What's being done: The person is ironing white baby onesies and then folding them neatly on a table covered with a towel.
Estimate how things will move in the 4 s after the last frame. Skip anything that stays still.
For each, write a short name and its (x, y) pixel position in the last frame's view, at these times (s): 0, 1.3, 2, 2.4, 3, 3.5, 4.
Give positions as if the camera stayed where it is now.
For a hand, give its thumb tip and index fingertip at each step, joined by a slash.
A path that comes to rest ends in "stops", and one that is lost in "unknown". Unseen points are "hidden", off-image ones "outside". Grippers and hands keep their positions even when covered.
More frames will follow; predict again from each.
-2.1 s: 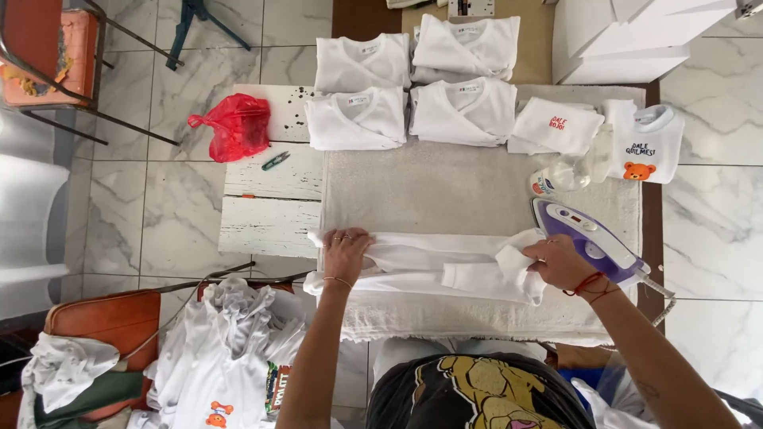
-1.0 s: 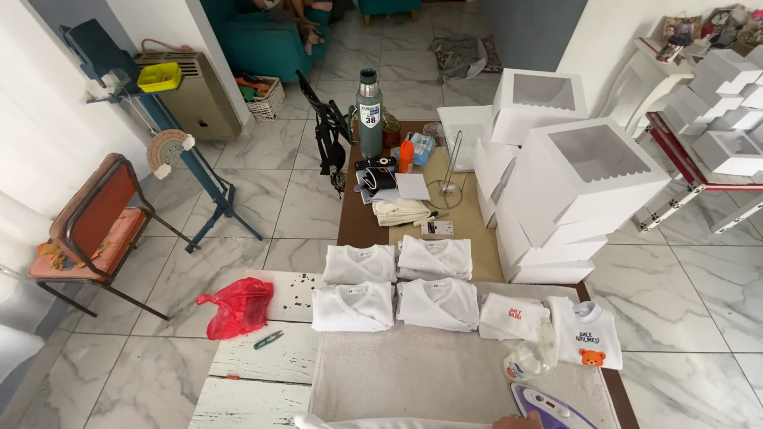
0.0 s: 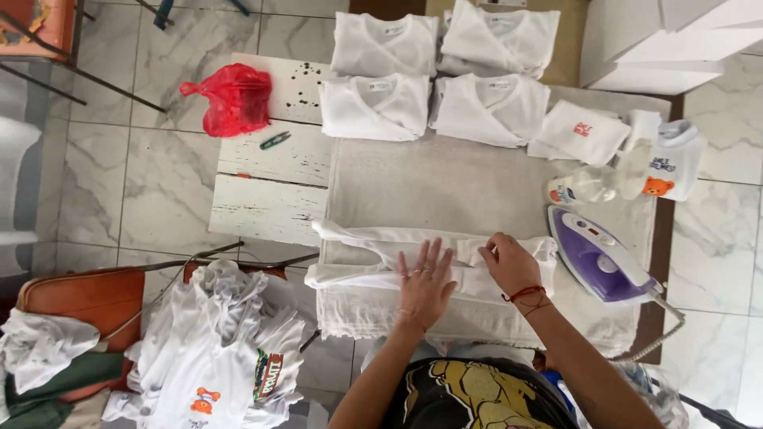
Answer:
white baby onesie with orange bear print: (435, 262) (475, 261) (527, 270) (525, 251) (491, 272) (492, 267) (517, 281)
left hand: (453, 282)/(448, 250) (411, 250)/(394, 248) (513, 272)/(482, 258) (544, 275)/(547, 281) (466, 280)/(461, 285) (465, 242)/(464, 248) (526, 268)/(501, 274)
right hand: (479, 251)/(486, 249) (424, 272)/(422, 246) (557, 273)/(576, 262) (585, 240)/(540, 239) (520, 290)/(521, 289) (523, 250)/(527, 254) (531, 267)/(529, 267)

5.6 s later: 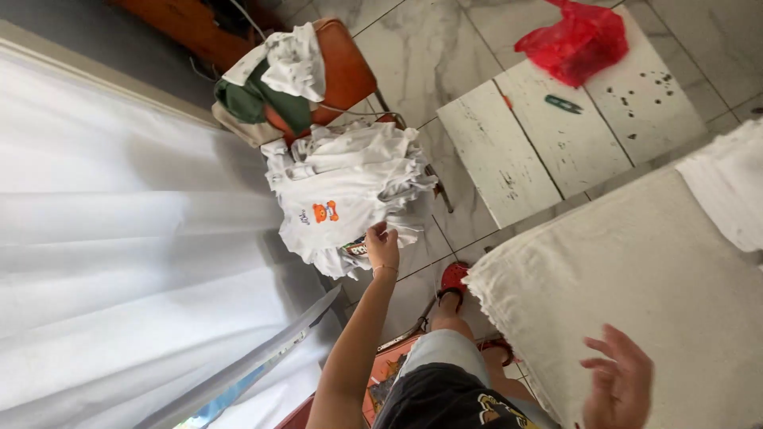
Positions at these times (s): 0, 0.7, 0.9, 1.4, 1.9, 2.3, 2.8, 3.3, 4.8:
white baby onesie with orange bear print: (341, 211) (333, 200) (331, 199) (314, 212) (439, 207) (427, 228) (416, 232) (395, 223) outside
left hand: (391, 232)/(385, 224) (333, 225)/(340, 234) (328, 229)/(329, 238) (293, 212)/(295, 201) (364, 184)/(375, 169) (385, 180)/(406, 167) (376, 180)/(405, 168) (305, 179)/(370, 167) (699, 266)/(688, 252)
right hand: (607, 365)/(611, 336) (490, 299)/(493, 278) (489, 302)/(490, 281) (443, 250)/(435, 231) (461, 205)/(470, 180) (477, 198)/(497, 174) (475, 192)/(482, 185) (503, 169)/(503, 170) unknown

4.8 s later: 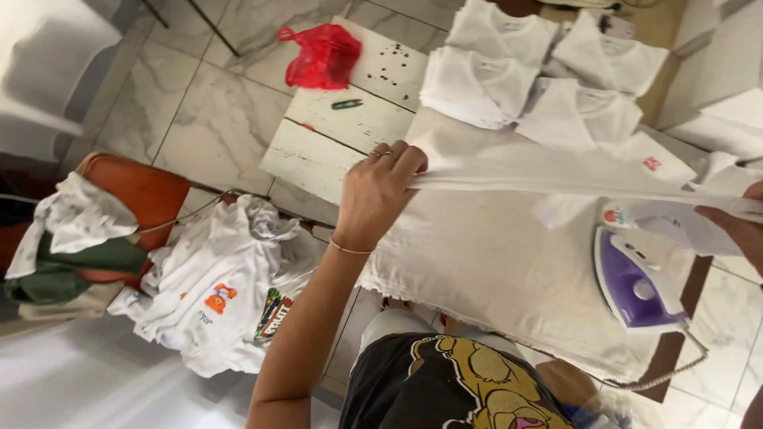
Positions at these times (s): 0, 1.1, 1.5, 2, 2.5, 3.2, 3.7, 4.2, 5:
white baby onesie with orange bear print: (572, 181) (492, 246) (470, 248) (477, 239) (472, 233) (464, 231) (463, 233) (455, 234) (453, 237)
purple and white steam iron: (638, 280) (640, 281) (523, 230) (511, 249) (456, 261) (420, 260) (481, 271) (483, 223) (484, 222)
left hand: (424, 177)/(412, 174) (436, 195)/(418, 192) (459, 205)/(455, 191) (420, 194)/(410, 187) (369, 243)/(360, 251) (354, 247)/(356, 238) (350, 249)/(354, 239) (383, 189)/(376, 193) (393, 202)/(388, 208)

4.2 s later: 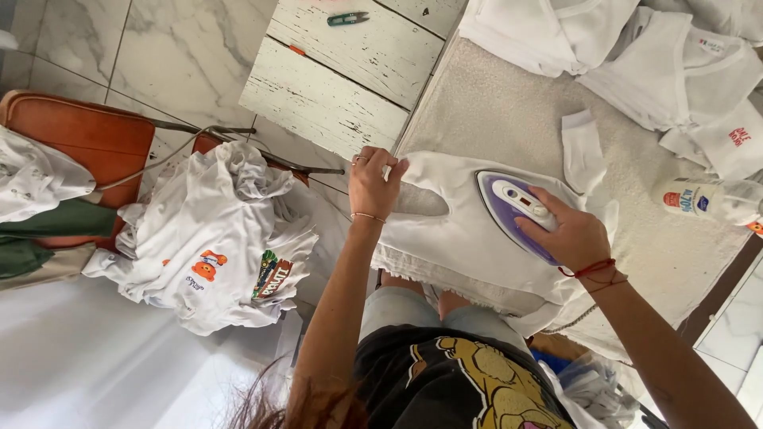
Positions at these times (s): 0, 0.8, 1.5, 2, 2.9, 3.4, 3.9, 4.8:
white baby onesie with orange bear print: (489, 226) (483, 224) (477, 225) (487, 217) (558, 230) (521, 223) (527, 216) (528, 218)
purple and white steam iron: (525, 214) (526, 211) (454, 167) (572, 226) (697, 304) stops
left hand: (401, 162)/(392, 166) (412, 177)/(404, 181) (385, 183)/(372, 163) (385, 181)/(377, 167) (661, 163)/(660, 155) (437, 259)/(435, 248) (428, 229)/(422, 223) (542, 252)/(536, 230)
right hand: (517, 224)/(528, 190) (518, 224)/(526, 189) (449, 185)/(446, 149) (572, 223)/(599, 208) (703, 303)/(714, 301) (575, 306)/(576, 310) (611, 264)/(620, 273) (605, 281)/(610, 267)

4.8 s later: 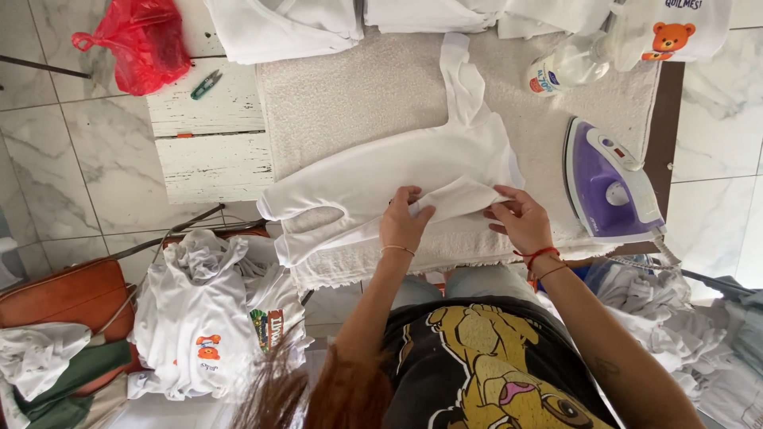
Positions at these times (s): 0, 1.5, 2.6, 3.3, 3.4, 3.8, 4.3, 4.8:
white baby onesie with orange bear print: (399, 185) (394, 200) (394, 198) (391, 200) (390, 199) (388, 202) (385, 202) (380, 207)
left hand: (430, 207)/(415, 190) (284, 215)/(300, 206) (272, 173)/(266, 170) (446, 187)/(435, 169) (430, 178)/(416, 167) (469, 196)/(449, 157) (294, 280)/(260, 269) (304, 237)/(293, 247)
right hand: (494, 206)/(497, 188) (498, 180)/(497, 167) (481, 181)/(486, 170) (489, 159)/(481, 148) (481, 153)/(476, 146) (463, 152)/(469, 142) (309, 216)/(292, 206) (270, 225)/(264, 220)

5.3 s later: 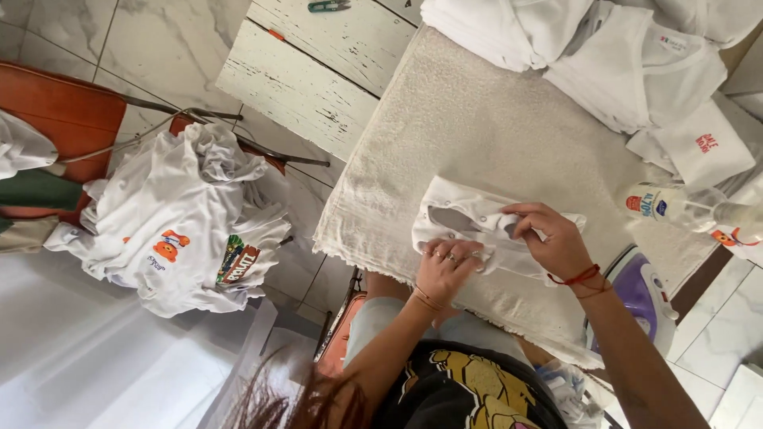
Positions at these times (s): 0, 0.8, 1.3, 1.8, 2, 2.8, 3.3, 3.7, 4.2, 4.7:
white baby onesie with orange bear print: (495, 229) (508, 228) (508, 232) (506, 233) (504, 234) (511, 229) (565, 245) (577, 243) (587, 231) (559, 233)
left hand: (478, 256)/(484, 262) (458, 247)/(464, 247) (439, 249)/(427, 239) (414, 243)/(407, 234) (412, 242)/(409, 239) (444, 210)/(423, 195) (585, 271)/(592, 252) (564, 260)/(556, 215) (591, 267)/(594, 266) (543, 223)/(522, 210)
right hand: (515, 226)/(514, 240) (532, 231)/(533, 224) (504, 254)/(521, 244) (462, 251)/(469, 240) (494, 260)/(494, 258) (482, 235)/(499, 205) (597, 253)/(583, 238) (608, 250)/(625, 239) (625, 247)/(608, 234) (598, 227)/(607, 230)

